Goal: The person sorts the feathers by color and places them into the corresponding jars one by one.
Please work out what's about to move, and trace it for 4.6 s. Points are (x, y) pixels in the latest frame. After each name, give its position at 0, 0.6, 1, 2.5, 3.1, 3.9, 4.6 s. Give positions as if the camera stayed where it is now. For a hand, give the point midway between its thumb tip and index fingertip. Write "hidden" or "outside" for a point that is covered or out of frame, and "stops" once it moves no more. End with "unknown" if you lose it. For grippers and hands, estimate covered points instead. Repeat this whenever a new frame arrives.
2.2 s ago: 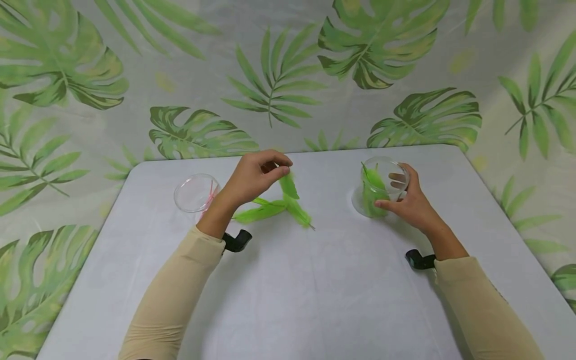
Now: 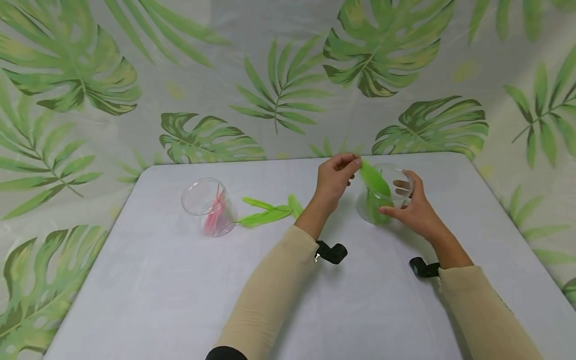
curved green feather: (295, 206) (295, 206) (295, 206) (295, 206) (295, 206) (295, 201) (307, 188)
left hand: (363, 161) (371, 172) (371, 172) (319, 218) (320, 231) (318, 231) (322, 208)

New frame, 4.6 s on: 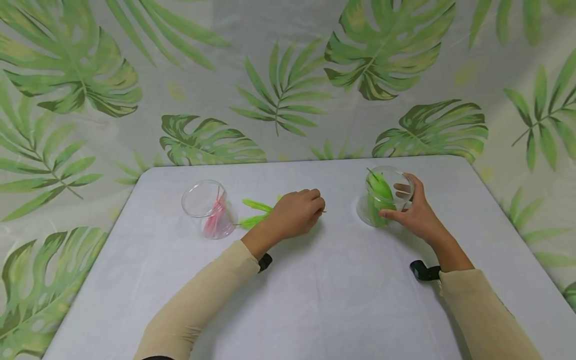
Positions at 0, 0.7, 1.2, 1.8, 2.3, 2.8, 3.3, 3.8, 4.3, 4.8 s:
curved green feather: (309, 192) (320, 180) (325, 170) (365, 170) (378, 191) (378, 193) hidden hidden hidden hidden
left hand: (323, 211) (320, 168) (318, 153) (353, 157) (372, 176) (374, 185) (382, 188) (380, 186) (349, 198) (298, 218)

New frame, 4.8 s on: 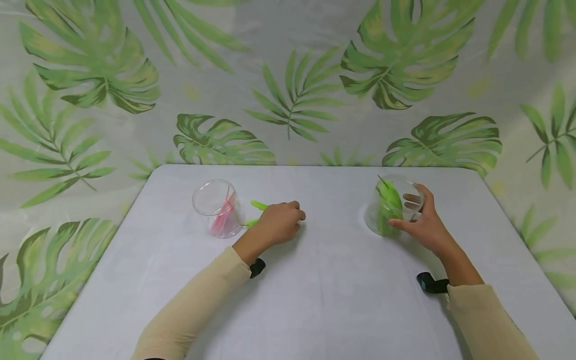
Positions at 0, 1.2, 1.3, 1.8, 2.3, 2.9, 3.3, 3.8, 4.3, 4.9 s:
narrow green feather: (259, 205) (256, 202) (253, 205) hidden hidden hidden (316, 182) (346, 172) (388, 188) (389, 196)
left hand: (305, 222) (292, 215) (290, 214) (294, 202) (301, 188) (313, 175) (322, 164) (338, 157) (376, 170) (385, 190)

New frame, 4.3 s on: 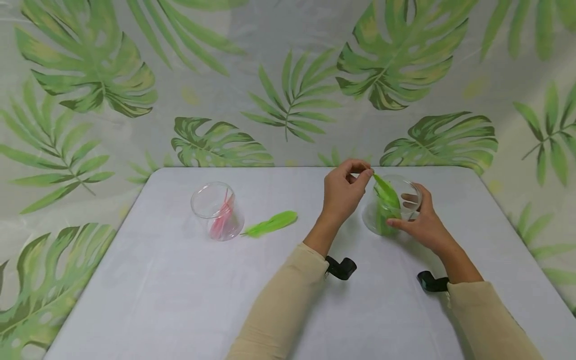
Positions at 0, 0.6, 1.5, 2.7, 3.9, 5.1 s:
long green feather: (272, 224) (272, 224) (272, 224) (274, 222) (287, 203) (368, 154)
left hand: (373, 171) (383, 190) (342, 209) (252, 237) (272, 219) (340, 155)

